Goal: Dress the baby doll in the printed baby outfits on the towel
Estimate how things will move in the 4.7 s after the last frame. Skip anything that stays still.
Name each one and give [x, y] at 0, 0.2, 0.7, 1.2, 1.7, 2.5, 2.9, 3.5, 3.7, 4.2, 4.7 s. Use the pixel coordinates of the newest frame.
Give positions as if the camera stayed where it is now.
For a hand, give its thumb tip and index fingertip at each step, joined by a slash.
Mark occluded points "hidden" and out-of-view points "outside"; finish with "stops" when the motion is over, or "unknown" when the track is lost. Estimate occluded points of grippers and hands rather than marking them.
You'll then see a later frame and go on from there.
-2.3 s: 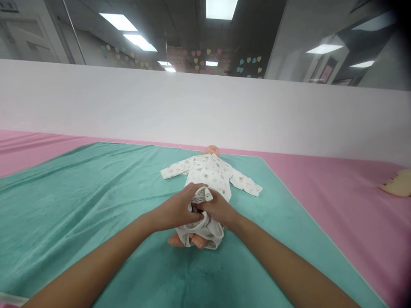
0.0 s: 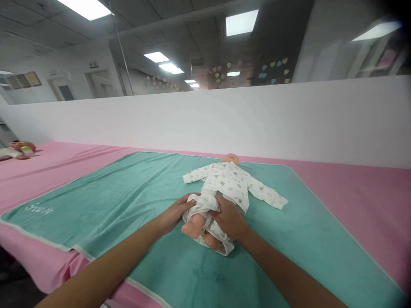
printed baby pants: [207, 219] [207, 220] [210, 218] [210, 218] [210, 218] [216, 216] [220, 216] [220, 221] [220, 225] [219, 230] [222, 220]
left hand: [197, 200]/[203, 195] [198, 182]/[209, 184] [211, 189]/[210, 179] [188, 175]/[187, 181] [209, 195]/[212, 192] [207, 194]/[205, 194] [209, 192]/[209, 183] [209, 193]/[207, 192] [210, 198]/[205, 195] [217, 204]/[212, 204] [202, 192]/[207, 187]
right hand: [213, 209]/[214, 208] [213, 206]/[210, 206] [220, 200]/[219, 192] [251, 185]/[253, 190] [237, 202]/[236, 204] [240, 206]/[233, 199] [236, 204]/[240, 188] [240, 201]/[240, 211] [234, 208]/[236, 207] [226, 211]/[229, 207] [255, 203]/[254, 197]

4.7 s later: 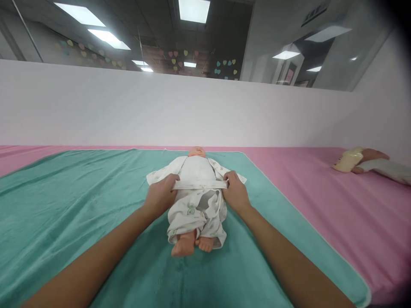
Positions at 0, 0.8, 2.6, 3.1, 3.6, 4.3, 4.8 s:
printed baby pants: [197, 210] [195, 211] [195, 205] [196, 207] [199, 200] stops
left hand: [174, 188]/[179, 181] [187, 188]/[186, 179] [194, 172]/[197, 173] [195, 173]/[196, 167] [187, 172]/[185, 169] [191, 170]/[187, 172] [189, 160]/[187, 162]
right hand: [225, 186]/[224, 182] [213, 194]/[209, 180] [211, 175]/[206, 174] [214, 181]/[208, 170] [216, 171]/[216, 171] [212, 168]/[216, 170] [211, 163]/[215, 166]

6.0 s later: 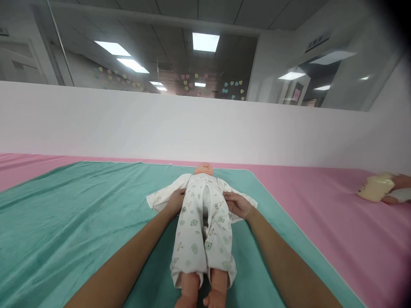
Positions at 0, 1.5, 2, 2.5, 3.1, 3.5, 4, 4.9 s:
right hand: [224, 199]/[222, 197] [215, 198]/[213, 200] [216, 194]/[213, 197] [219, 195]/[219, 198] [220, 188]/[216, 187] [217, 182]/[214, 185] [217, 182]/[216, 184] [225, 205]/[221, 202]

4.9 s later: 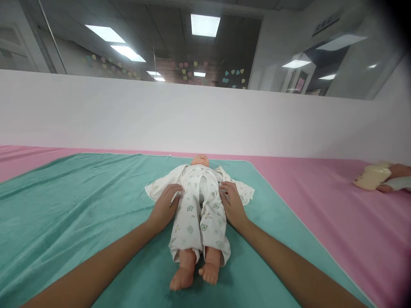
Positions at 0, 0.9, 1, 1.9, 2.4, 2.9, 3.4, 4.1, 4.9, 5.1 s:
printed baby pants: [200, 212] [193, 207] [194, 207] [185, 217] [170, 226] [170, 224] [173, 226] [184, 216] [210, 218] [212, 215]
left hand: [178, 197]/[184, 191] [182, 230]/[193, 229] [181, 232]/[191, 233] [200, 283]/[209, 266] [203, 262]/[201, 244] [193, 251]/[196, 237] [202, 260]/[203, 244] [189, 271]/[197, 272] [201, 214]/[207, 202] [204, 216]/[209, 207]
right hand: [222, 192]/[218, 189] [202, 247]/[204, 255] [203, 250]/[203, 256] [218, 246]/[222, 247] [213, 240]/[213, 234] [206, 251]/[200, 241] [214, 249]/[207, 244] [213, 242]/[206, 246] [217, 205]/[212, 192] [217, 203]/[213, 191]

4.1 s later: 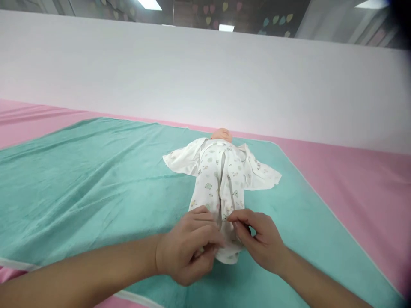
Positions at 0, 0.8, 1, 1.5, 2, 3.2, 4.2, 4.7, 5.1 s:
baby doll: [220, 167] [231, 162] [232, 161] [233, 160] [226, 165] [222, 170] stops
printed baby pants: [217, 193] [233, 197] [235, 195] [234, 193] [225, 200] [218, 211] stops
printed baby shirt: [221, 156] [221, 156] [221, 156] [221, 156] [221, 156] [221, 158] [220, 164] stops
left hand: [214, 248]/[224, 252] [223, 190]/[230, 180] [226, 193]/[232, 185] [224, 192]/[230, 182] unknown
right hand: [238, 222]/[230, 224] [240, 184]/[236, 170] [241, 183]/[238, 169] [243, 183]/[235, 178] [245, 203]/[233, 195] [273, 152]/[264, 157] [245, 169]/[244, 185] [235, 176]/[239, 187] [234, 175]/[238, 186]

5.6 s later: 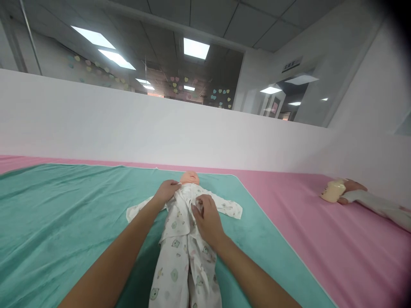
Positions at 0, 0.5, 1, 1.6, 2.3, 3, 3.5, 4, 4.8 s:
left hand: [182, 184]/[181, 188] [185, 186]/[186, 184] [188, 187]/[189, 182] [188, 186]/[187, 186] [187, 189]/[186, 190] [186, 183]/[187, 185] [185, 184]/[184, 185] [186, 187]/[183, 181] [186, 185]/[186, 185]
right hand: [196, 207]/[195, 202] [190, 189]/[194, 190] [190, 190]/[193, 191] [192, 182]/[192, 185] [192, 184]/[189, 186] [189, 183]/[188, 184] [187, 184]/[184, 185] [187, 186]/[191, 188] [190, 187]/[191, 185]

